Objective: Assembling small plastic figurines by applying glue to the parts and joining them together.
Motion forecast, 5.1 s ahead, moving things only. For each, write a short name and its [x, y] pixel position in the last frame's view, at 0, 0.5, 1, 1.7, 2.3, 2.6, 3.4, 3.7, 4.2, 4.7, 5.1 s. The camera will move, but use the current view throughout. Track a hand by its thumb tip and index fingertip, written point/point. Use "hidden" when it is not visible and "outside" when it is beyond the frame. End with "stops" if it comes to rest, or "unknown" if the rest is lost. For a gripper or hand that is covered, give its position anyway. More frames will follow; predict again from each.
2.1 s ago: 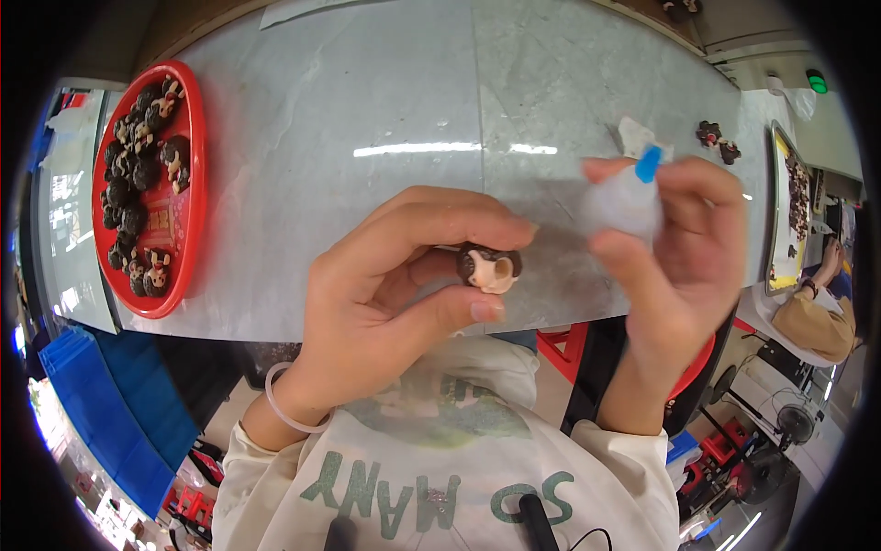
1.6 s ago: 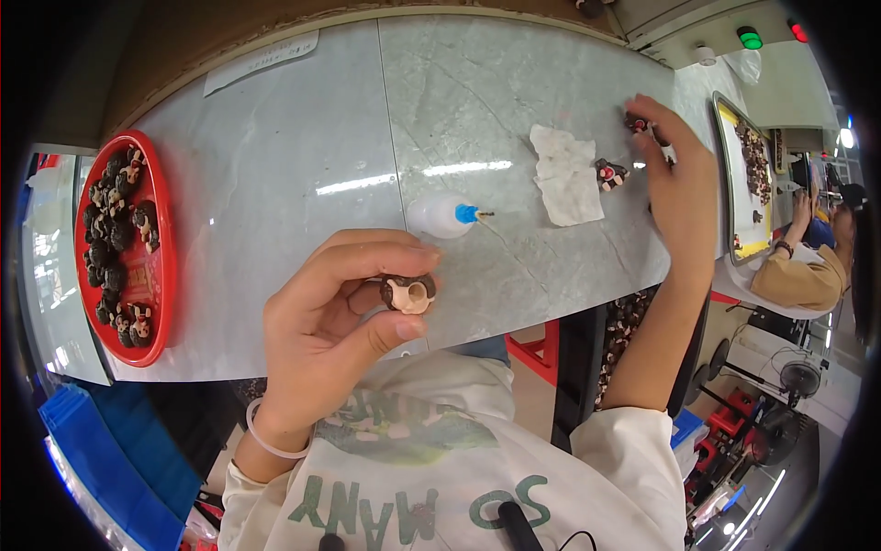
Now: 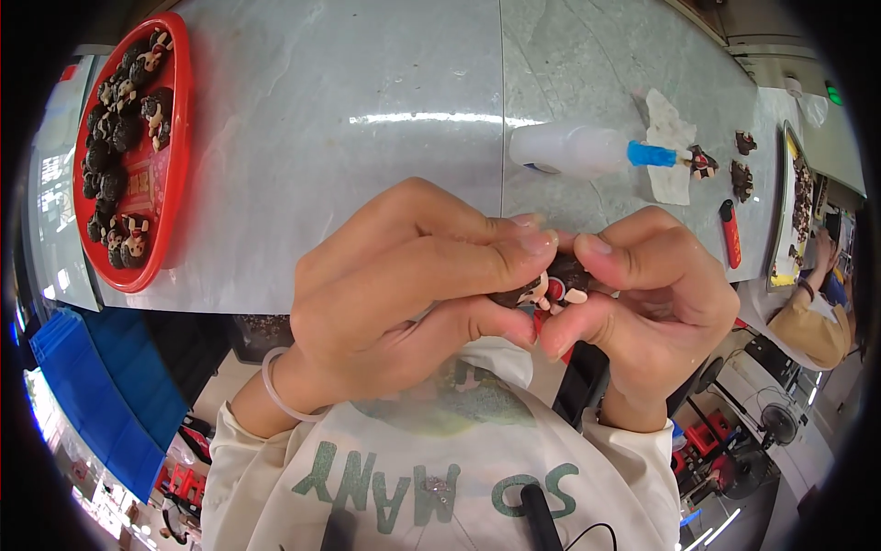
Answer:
brown-haired figurine head: [520, 289] [541, 294] [531, 293] [530, 250] [526, 241] [526, 240] [535, 257] [531, 253] [503, 256] [109, 205] [144, 185]
brown figurine body with red bib: [566, 284] [578, 286] [555, 300] [549, 273] [549, 266] [546, 269] [585, 267] [580, 272] [511, 291] [118, 229] [148, 214]
left hand: [534, 337]/[527, 252] [552, 333]/[551, 250] [534, 314]/[543, 246] [508, 284]/[528, 196] [488, 271]/[527, 186] [478, 269]/[525, 190] [524, 304]/[518, 207] [529, 286]/[514, 195] [509, 333]/[523, 223] [106, 210]/[92, 170] [114, 167]/[98, 132]
right hand: [528, 338]/[590, 266] [578, 318]/[601, 248] [579, 291]/[584, 256] [559, 312]/[602, 236] [538, 306]/[610, 255] [528, 298]/[585, 269] [589, 320]/[629, 229] [558, 319]/[621, 231] [533, 318]/[544, 301] [556, 276]/[548, 266] [550, 262]/[541, 256]

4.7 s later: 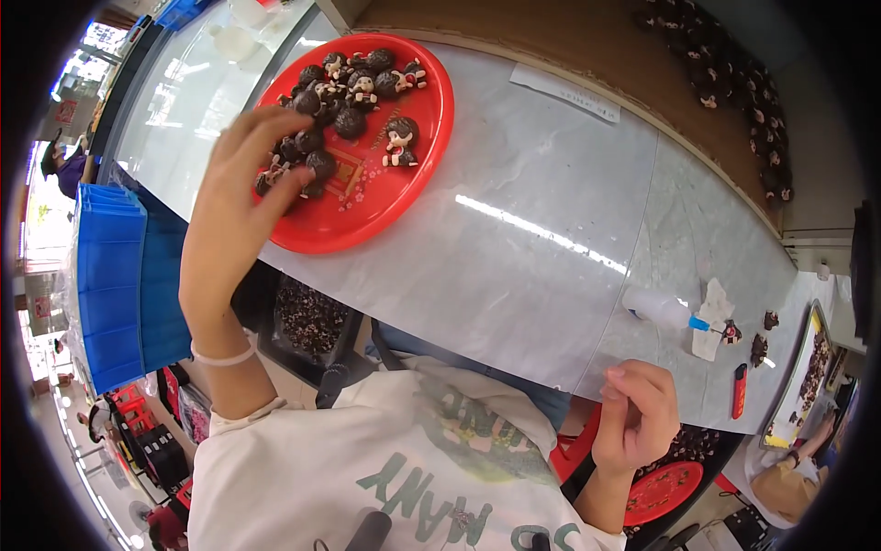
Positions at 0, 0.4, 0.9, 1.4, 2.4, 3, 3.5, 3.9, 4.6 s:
glue bottle with blue nozzle: [661, 310] [661, 310] [661, 310] [661, 310] [714, 382] [711, 367] [708, 375] [700, 378] [662, 312]
brown-haired figurine head: [317, 165] [361, 177] [361, 177] [361, 177] [361, 177] [361, 177] [361, 177] [361, 177] hidden
brown figurine body with red bib: [308, 189] [346, 199] [346, 199] [346, 199] [346, 199] [346, 199] [346, 199] [346, 199] hidden
brown-haired figurine head: hidden hidden hidden [645, 15] [600, 326] [605, 332] [605, 341] [602, 337] [594, 324]
left hand: [308, 166]/[311, 122] [341, 141]/[338, 99] [335, 111]/[329, 86] [655, 35]/[654, 22] [587, 350]/[605, 295] [612, 368]/[613, 299] [608, 384]/[618, 313] [604, 383]/[615, 316] [591, 355]/[600, 294]
right hand: [618, 383]/[619, 373] [616, 373]/[616, 366] [610, 375]/[611, 368] [625, 382]/[630, 376] [689, 418]/[732, 363] [734, 385]/[726, 331] [716, 395]/[735, 340] [670, 425]/[725, 360] [735, 340]/[752, 316]

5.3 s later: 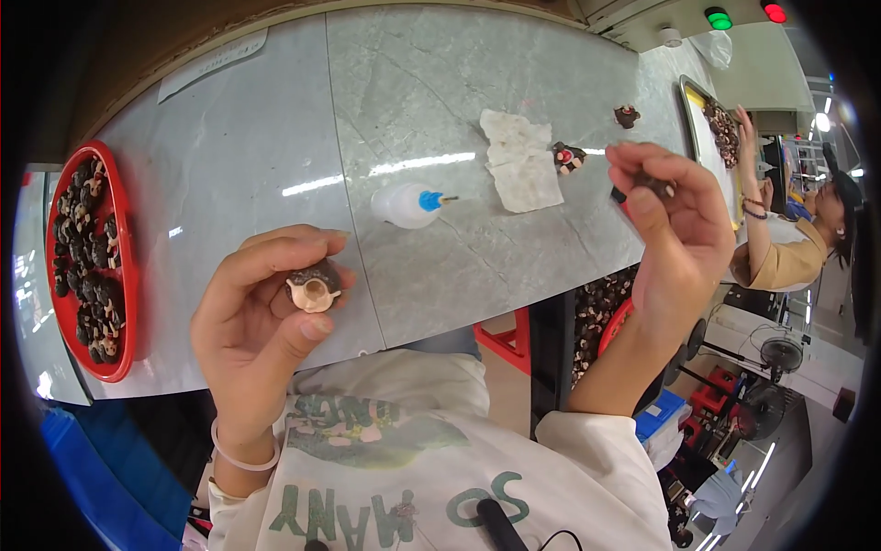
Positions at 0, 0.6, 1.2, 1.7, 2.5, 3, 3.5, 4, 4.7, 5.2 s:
glue bottle with blue nozzle: [406, 205] [406, 205] [406, 205] [406, 205] [406, 205] [406, 205] [406, 205] [406, 205] [406, 205] [472, 254]
brown-haired figurine head: [314, 287] [336, 302] [356, 337] [363, 318] [355, 330] [261, 313] [84, 293] hidden hidden hidden
brown figurine body with red bib: [652, 186] [441, 338] [382, 324] [392, 304] [372, 351] [274, 341] [90, 318] hidden hidden hidden
brown-haired figurine head: hidden hidden hidden hidden hidden hidden hidden hidden outside [287, 312]
left hand: [333, 318]/[308, 246] [355, 346]/[327, 252] [388, 387]/[348, 298] [392, 365]/[359, 284] [399, 379]/[362, 278] [300, 350]/[244, 260] [93, 295]/[78, 259] [55, 197]/[56, 167] outside [293, 351]/[295, 256]
right hand: [634, 189]/[649, 159] [430, 372]/[451, 300] [379, 370]/[397, 296] [385, 367]/[416, 293] [405, 321]/[399, 297] [398, 341]/[403, 320] [419, 321]/[406, 312] [410, 327]/[395, 322] [461, 256]/[469, 214] [447, 299]/[477, 206]

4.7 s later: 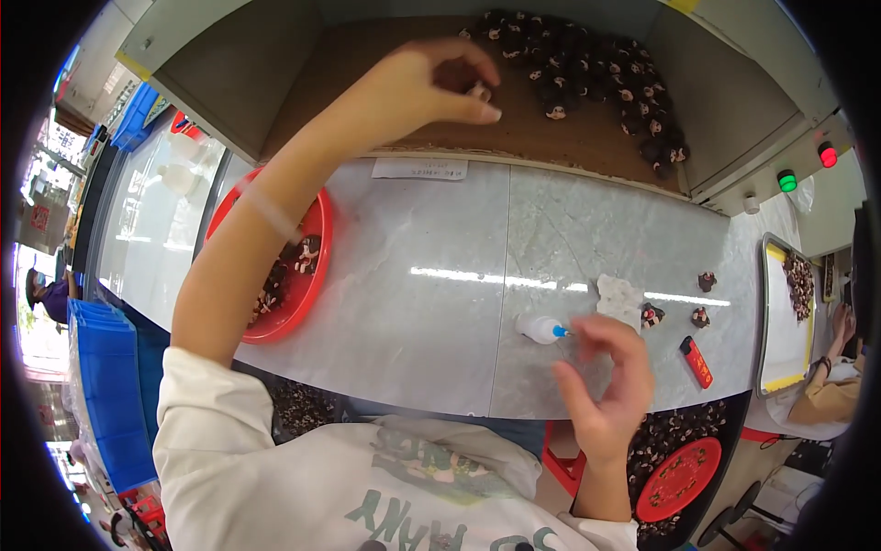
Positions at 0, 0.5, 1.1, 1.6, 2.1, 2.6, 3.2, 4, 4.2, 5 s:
glue bottle with blue nozzle: [541, 328] [577, 364] [588, 363] [574, 370] [546, 382] [556, 328] [552, 334] stops
brown-haired figurine head: [478, 94] [449, 365] [473, 367] [476, 370] [473, 371] [471, 368] [467, 372] [479, 389] [478, 394] [467, 376]
brown figurine body with red bib: [651, 315] [651, 315] [651, 315] [651, 315] [651, 315] [651, 315] [672, 309] [507, 395] stops
left hand: [492, 120]/[487, 91] [450, 387]/[461, 334] [485, 403]/[485, 337] [486, 418]/[491, 349] [485, 411]/[486, 351] [474, 394]/[478, 343] [471, 398]/[476, 350] [482, 431]/[483, 362] [484, 420]/[483, 369] [471, 392]/[467, 355]
right hand: [561, 368]/[574, 342] [547, 388]/[580, 338] [601, 379]/[606, 323] [582, 386]/[608, 324] [538, 450]/[588, 356] [553, 343]/[574, 306] [661, 320]/[675, 301] [492, 414]/[520, 388] [487, 416]/[521, 385] [510, 413]/[521, 395]

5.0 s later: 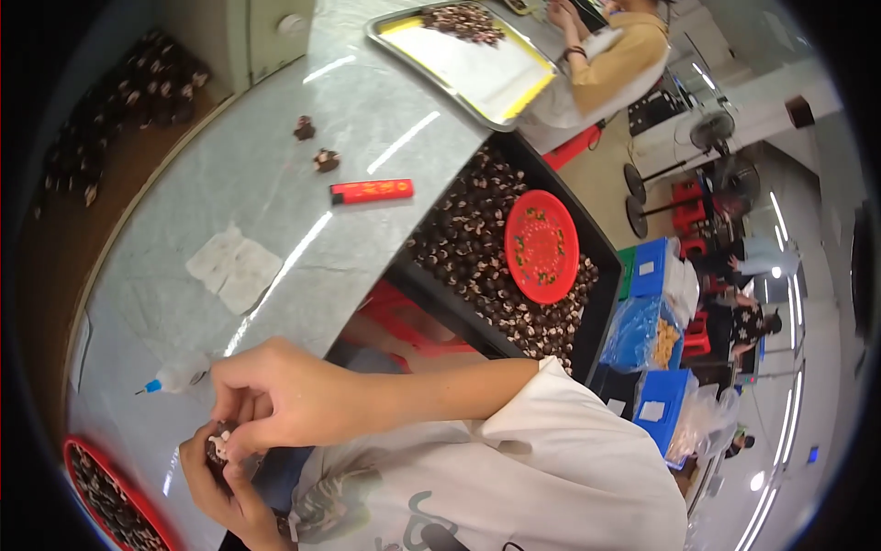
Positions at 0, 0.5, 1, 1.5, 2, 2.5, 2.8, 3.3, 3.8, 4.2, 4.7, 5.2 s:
brown-haired figurine head: [219, 446] [218, 443] [246, 432] [259, 428] [247, 424] [242, 431] [237, 431] [231, 430] [233, 431] [226, 432] [208, 444] [142, 527]
brown figurine body with red bib: [230, 438] [246, 447] [249, 425] [255, 420] [256, 415] [258, 437] [254, 435] [250, 435] [250, 435] [248, 431] [221, 458] [155, 542]
left hand: [226, 458]/[209, 430] [228, 453]/[211, 425] [269, 439]/[233, 421] [294, 450]/[240, 425] [263, 432]/[218, 408] [257, 444]/[214, 414] [252, 445]/[207, 415] [248, 447]/[203, 415] [244, 445]/[206, 415] [250, 461]/[206, 415] [247, 471]/[192, 428] [147, 526]/[126, 510]
right hand: [241, 451]/[237, 426] [248, 441]/[254, 430] [272, 437]/[244, 400] [267, 427]/[250, 393] [267, 422]/[251, 382] [260, 432]/[253, 404] [259, 438]/[249, 402] [270, 458]/[247, 408] [272, 461]/[247, 413] [272, 450]/[243, 422] [263, 420]/[235, 421] [283, 379]/[263, 388]

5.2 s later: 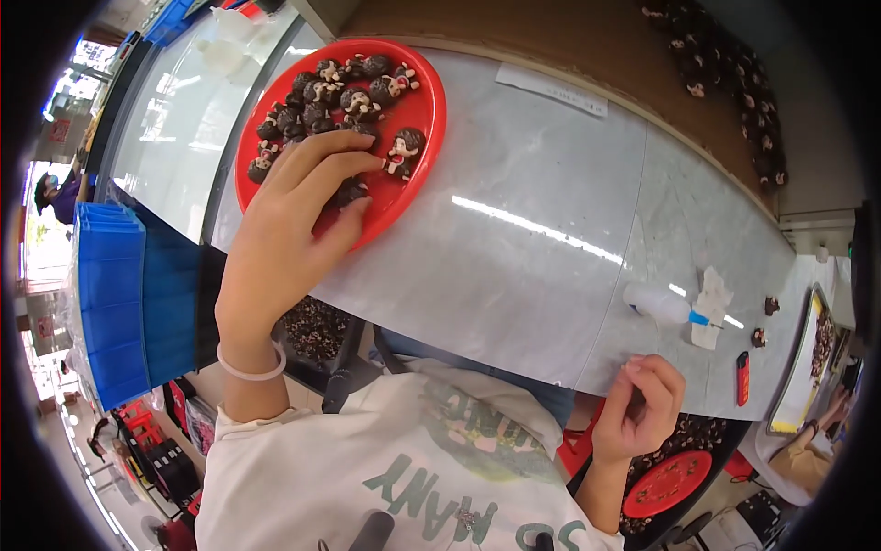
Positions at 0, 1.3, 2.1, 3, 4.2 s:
glue bottle with blue nozzle: [661, 306] [661, 306] [661, 306] [719, 381] [706, 361]
brown-haired figurine head: hidden hidden outside [592, 315] [599, 330]
left hand: [359, 204]/[371, 165] [295, 144]/[306, 108] outside [593, 340]/[607, 290] [606, 379]/[613, 305]
right hand: [630, 375]/[636, 370] [610, 374]/[615, 370] [640, 388]/[663, 372] [712, 409]/[728, 344] [739, 417]/[756, 329]

